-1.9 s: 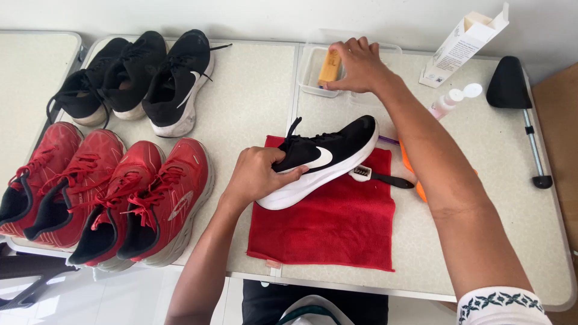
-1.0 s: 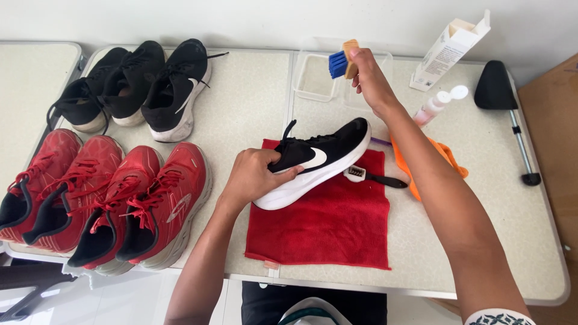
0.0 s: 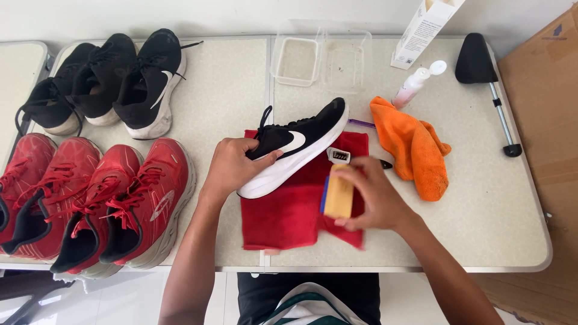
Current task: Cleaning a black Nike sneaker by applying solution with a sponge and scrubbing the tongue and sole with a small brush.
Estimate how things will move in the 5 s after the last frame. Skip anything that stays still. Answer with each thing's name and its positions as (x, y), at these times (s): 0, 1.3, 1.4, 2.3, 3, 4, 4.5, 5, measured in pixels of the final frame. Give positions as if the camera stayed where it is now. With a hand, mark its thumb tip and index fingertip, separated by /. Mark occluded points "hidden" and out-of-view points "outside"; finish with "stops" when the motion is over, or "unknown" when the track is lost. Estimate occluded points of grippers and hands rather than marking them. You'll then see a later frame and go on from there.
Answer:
wooden brush with blue bristles: (339, 191) (294, 269) (275, 267) (346, 263) (348, 127) (347, 137) (329, 153) (328, 159)
left hand: (275, 153)/(261, 164) (278, 151)/(249, 165) (278, 151)/(252, 165) (279, 152)/(254, 165) (279, 153)/(261, 164) (281, 156)/(258, 168) stops
right hand: (336, 229)/(335, 171) (297, 306)/(277, 249) (276, 304)/(262, 250) (340, 285)/(345, 243) (329, 146)/(353, 108) (324, 161)/(352, 123) (308, 188)/(327, 138) (309, 188)/(324, 146)

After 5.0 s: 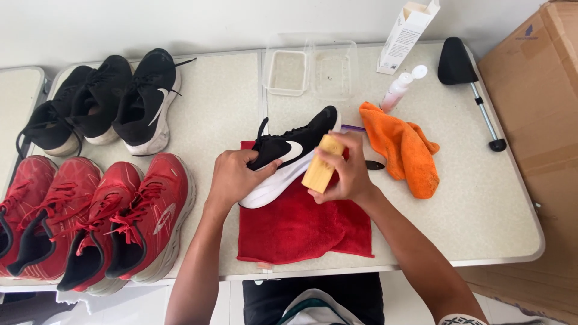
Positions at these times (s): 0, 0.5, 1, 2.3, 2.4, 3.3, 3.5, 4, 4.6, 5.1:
wooden brush with blue bristles: (322, 163) (334, 147) (352, 131) (353, 126) (348, 136) (335, 148) (324, 152) (298, 182) (318, 157) (324, 152)
left hand: (275, 162)/(255, 176) (276, 163)/(256, 177) (278, 162)/(257, 180) (277, 162)/(259, 180) (277, 162)/(259, 180) (275, 155)/(259, 175) (278, 158)/(265, 178) (279, 161)/(266, 183) stops
right hand: (306, 193)/(318, 152) (314, 178)/(334, 136) (329, 146)/(355, 116) (342, 142)/(357, 111) (332, 157)/(351, 120) (321, 175)/(344, 130) (310, 182)/(329, 136) (281, 215)/(295, 170) (298, 178)/(317, 145) (302, 173)/(324, 140)

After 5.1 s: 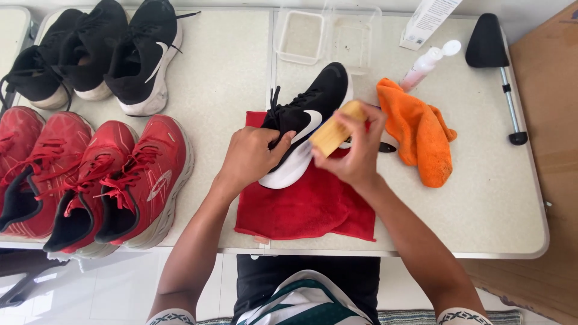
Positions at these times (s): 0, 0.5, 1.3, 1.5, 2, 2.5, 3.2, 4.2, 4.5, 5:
wooden brush with blue bristles: (336, 128) (342, 125) (315, 150) (339, 125) (344, 121) (318, 144) (319, 144) (337, 130) (343, 122) (304, 165)
right hand: (310, 150)/(338, 115) (314, 147)/(344, 113) (295, 179)/(313, 139) (313, 145)/(339, 112) (318, 141)/(343, 108) (297, 169)/(315, 132) (297, 169)/(317, 133) (309, 154)/(335, 117) (316, 143)/(342, 109) (290, 201)/(298, 157)

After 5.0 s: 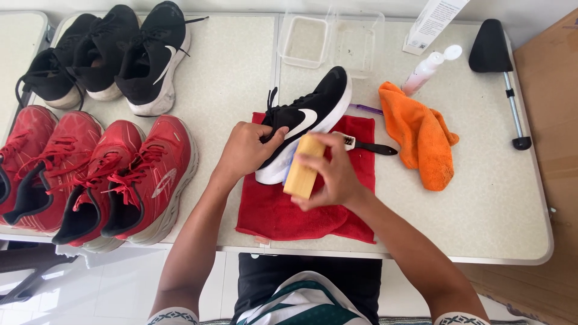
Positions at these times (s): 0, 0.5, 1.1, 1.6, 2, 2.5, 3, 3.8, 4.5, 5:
wooden brush with blue bristles: (304, 166) (343, 121) (312, 154) (343, 118) (311, 146) (348, 117) (357, 107) (322, 136) (358, 106) (360, 107)
right hand: (291, 201)/(299, 157) (316, 141)/(339, 110) (295, 184)/(302, 147) (317, 138)/(343, 105) (288, 173)/(305, 134) (320, 136)/(350, 105) (329, 122)/(358, 93) (303, 159)/(317, 124) (332, 120)/(353, 98) (332, 123)/(356, 100)

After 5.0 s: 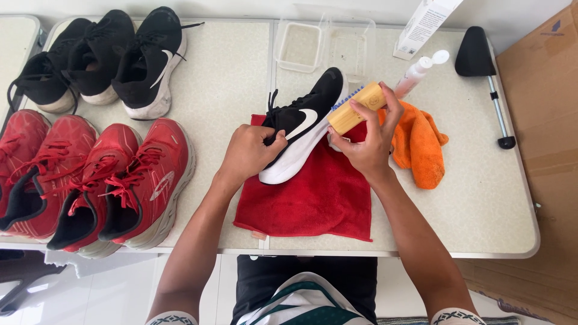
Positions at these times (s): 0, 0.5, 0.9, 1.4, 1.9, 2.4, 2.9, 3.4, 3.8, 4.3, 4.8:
wooden brush with blue bristles: (356, 108) (315, 146) (351, 113) (331, 128) (340, 121) (345, 117) (311, 150) (342, 119) (332, 125) (320, 135) (318, 141)
right hand: (330, 124)/(353, 102) (297, 170)/(309, 137) (326, 131)/(352, 104) (307, 149)/(329, 120) (315, 140)/(342, 110) (321, 133)/(349, 104) (293, 176)/(311, 139) (317, 137)/(346, 110) (309, 144)/(335, 114) (297, 159)/(323, 124) (298, 167)/(319, 129)

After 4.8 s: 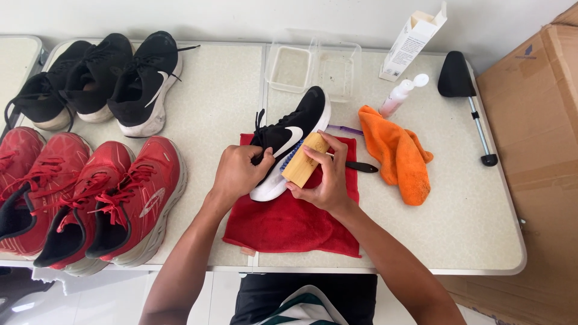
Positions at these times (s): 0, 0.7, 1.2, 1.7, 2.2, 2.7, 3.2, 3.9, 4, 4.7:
wooden brush with blue bristles: (304, 160) (320, 143) (294, 171) (321, 145) (317, 147) (298, 169) (326, 142) (333, 135) (327, 140) (330, 144)
right hand: (285, 185)/(305, 148) (296, 159)/(322, 133) (275, 197)/(293, 161) (299, 163)/(323, 136) (294, 165)/(320, 138) (282, 197)/(299, 161) (304, 160)/(330, 132) (310, 153)/(335, 127) (306, 158)/(327, 132) (306, 165)/(333, 135)

